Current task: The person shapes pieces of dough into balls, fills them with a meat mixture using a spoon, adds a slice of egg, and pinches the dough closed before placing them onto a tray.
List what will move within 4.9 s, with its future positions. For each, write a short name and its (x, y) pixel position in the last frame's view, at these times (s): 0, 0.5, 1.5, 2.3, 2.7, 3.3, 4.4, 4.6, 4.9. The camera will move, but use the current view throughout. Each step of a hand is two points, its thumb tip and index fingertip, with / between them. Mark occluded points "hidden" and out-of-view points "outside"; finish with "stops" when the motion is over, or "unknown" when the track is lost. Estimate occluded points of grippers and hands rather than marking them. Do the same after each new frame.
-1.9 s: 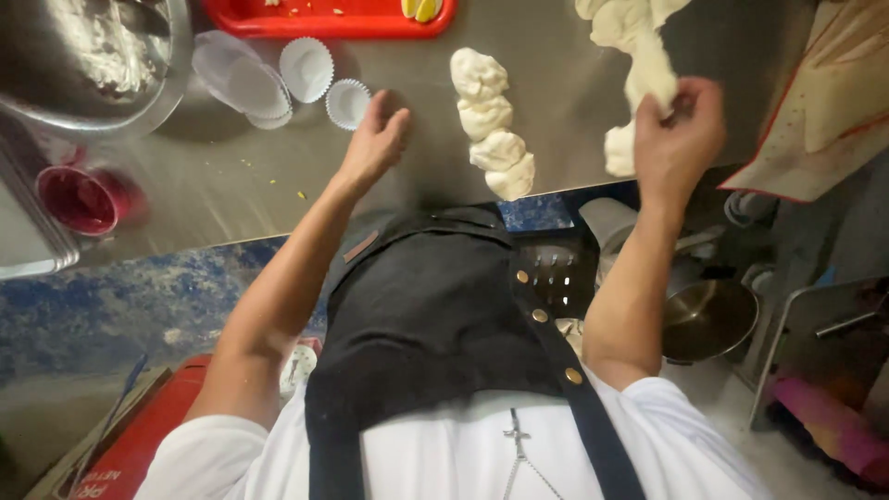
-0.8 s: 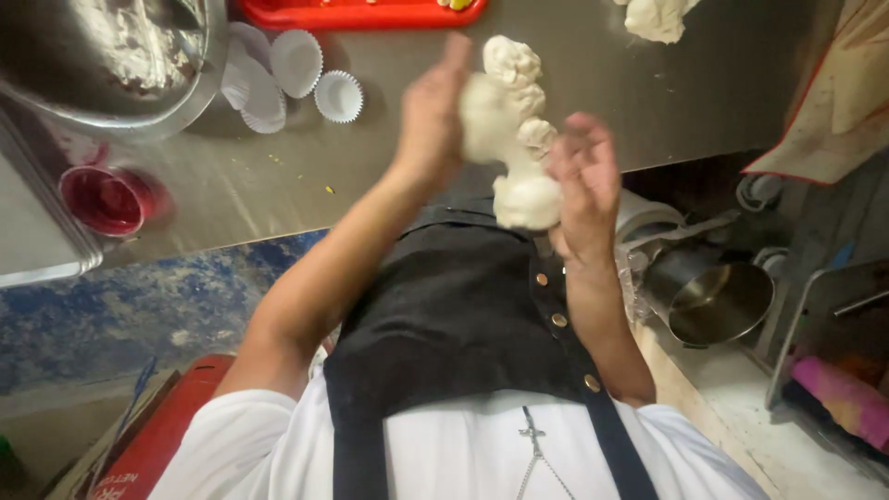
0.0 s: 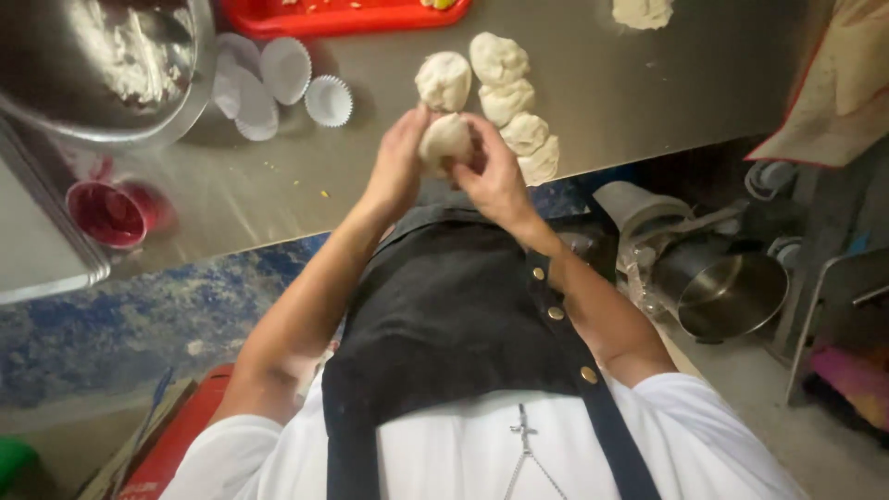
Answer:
round dough piece: (642, 11) (642, 11) (434, 158) (487, 134) (516, 121) stops
round dough piece: hidden hidden outside (595, 127) (483, 189) (418, 187) (518, 196) stops
left hand: (421, 109)/(444, 114) (420, 111)/(416, 89) (415, 108)/(452, 120) (394, 50)/(369, 23) (452, 149)/(458, 143) (415, 166)/(399, 144) (318, 227)/(311, 214) (327, 202)/(325, 189) (352, 184)/(350, 169)
right hand: (450, 170)/(457, 123) (533, 86)/(543, 56) outside (614, 135)/(618, 100) (487, 197)/(482, 174) (450, 194)/(434, 169) (399, 228)/(396, 208) (426, 217)/(428, 195) (450, 210)/(454, 189)

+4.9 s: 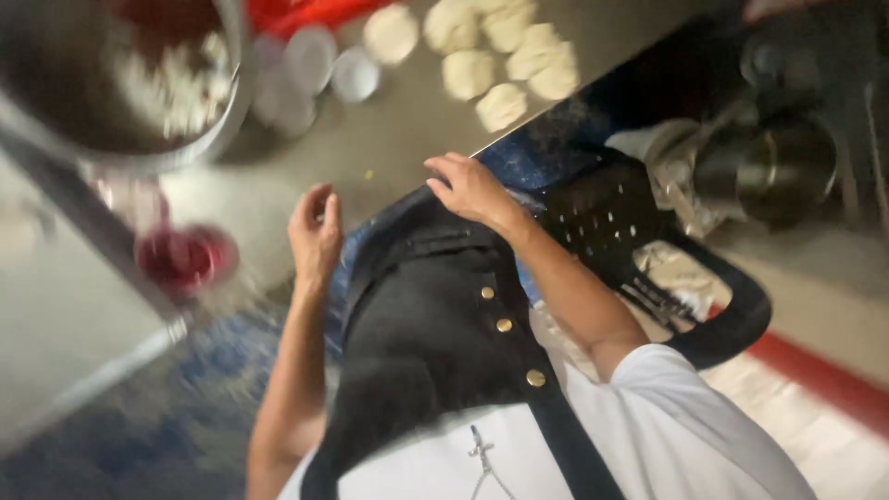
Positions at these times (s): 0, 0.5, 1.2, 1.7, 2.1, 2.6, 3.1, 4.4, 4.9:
round dough piece: hidden outside outside outside outside outside outside (405, 222) (469, 174)
round dough piece: hidden hidden outside hidden hidden hidden outside (499, 104) (499, 104)
left hand: (333, 196)/(327, 185) (370, 111)/(366, 98) (536, 126)/(529, 105) (514, 141)/(504, 124) (508, 164)/(501, 150) (586, 4)/outside outside (414, 232)/(411, 230) (532, 84)/(505, 54)
right hand: (430, 182)/(427, 163) (634, 73)/(643, 52) (685, 76)/(689, 57) (645, 182)/(647, 168) (629, 177)/(636, 158) outside outside (389, 116)/(385, 90) outside

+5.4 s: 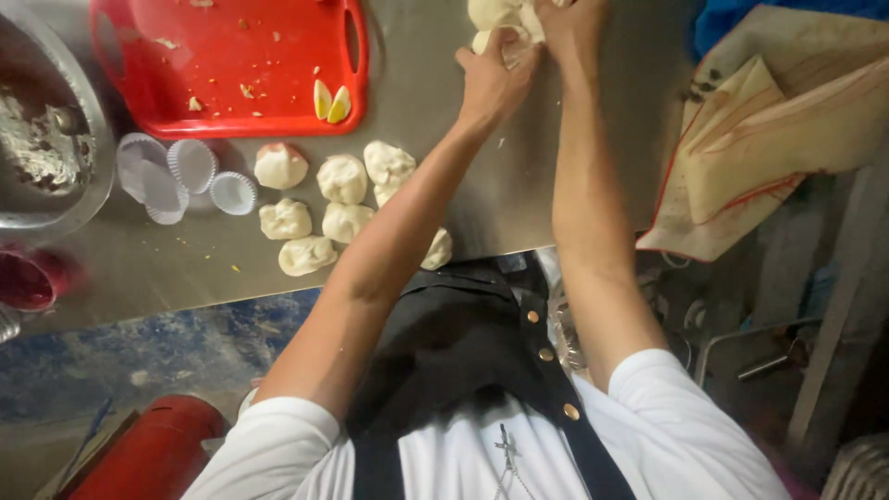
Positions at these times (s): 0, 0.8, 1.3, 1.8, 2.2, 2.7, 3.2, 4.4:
round dough piece: (500, 44) (397, 137) (410, 107) stops
round dough piece: hidden (477, 211) (463, 180) stops
round dough piece: hidden (466, 49) (490, 10) (227, 231) outside outside outside (5, 278)
metal spoon: hidden hidden (99, 131) (99, 131) (99, 131) (99, 131) (75, 123) (92, 141)
left hand: (532, 55)/(512, 37) (401, 142)/(381, 102) (318, 204)/(288, 154) (187, 161)/(237, 139) outside/(1, 147) outside/(22, 159) (48, 301)/(59, 278) (83, 247)/(110, 233)

